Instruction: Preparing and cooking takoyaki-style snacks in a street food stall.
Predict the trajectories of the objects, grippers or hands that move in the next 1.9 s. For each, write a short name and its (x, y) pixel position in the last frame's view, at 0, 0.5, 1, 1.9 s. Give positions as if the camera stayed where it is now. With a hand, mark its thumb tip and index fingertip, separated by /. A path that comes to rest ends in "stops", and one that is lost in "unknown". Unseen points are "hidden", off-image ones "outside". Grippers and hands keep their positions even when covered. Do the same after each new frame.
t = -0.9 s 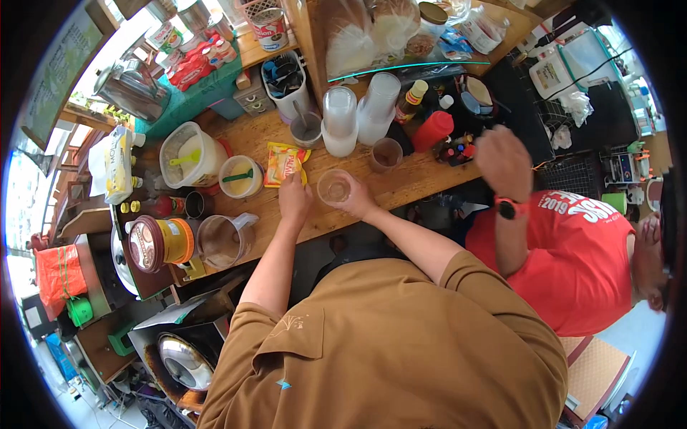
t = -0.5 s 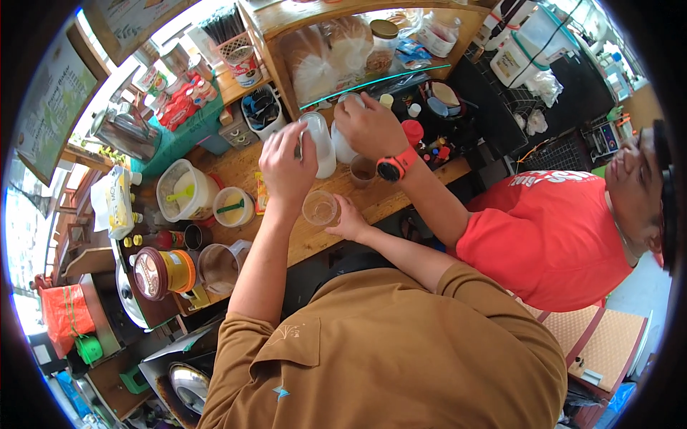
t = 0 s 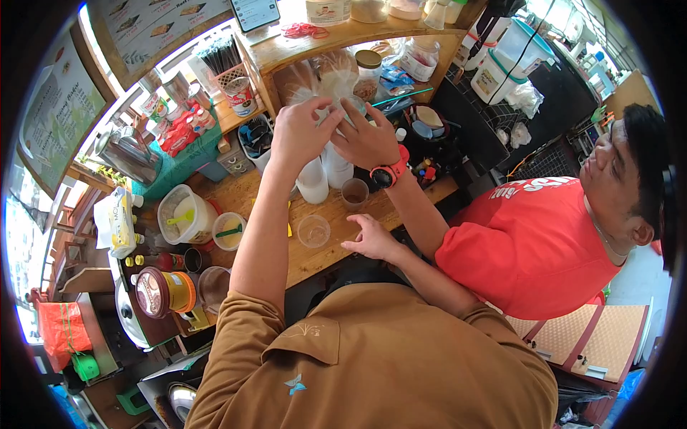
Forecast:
blue plastic snack packet: (397, 83) (397, 83) (393, 72) (410, 114)
left hand: (338, 117)/(327, 104) (300, 167)/(296, 157) (289, 235)/(288, 230) (325, 226)/(327, 213)
right hand: (344, 246)/(350, 219) (356, 244)/(338, 219) (391, 71)/(401, 74) (420, 121)/(420, 124)

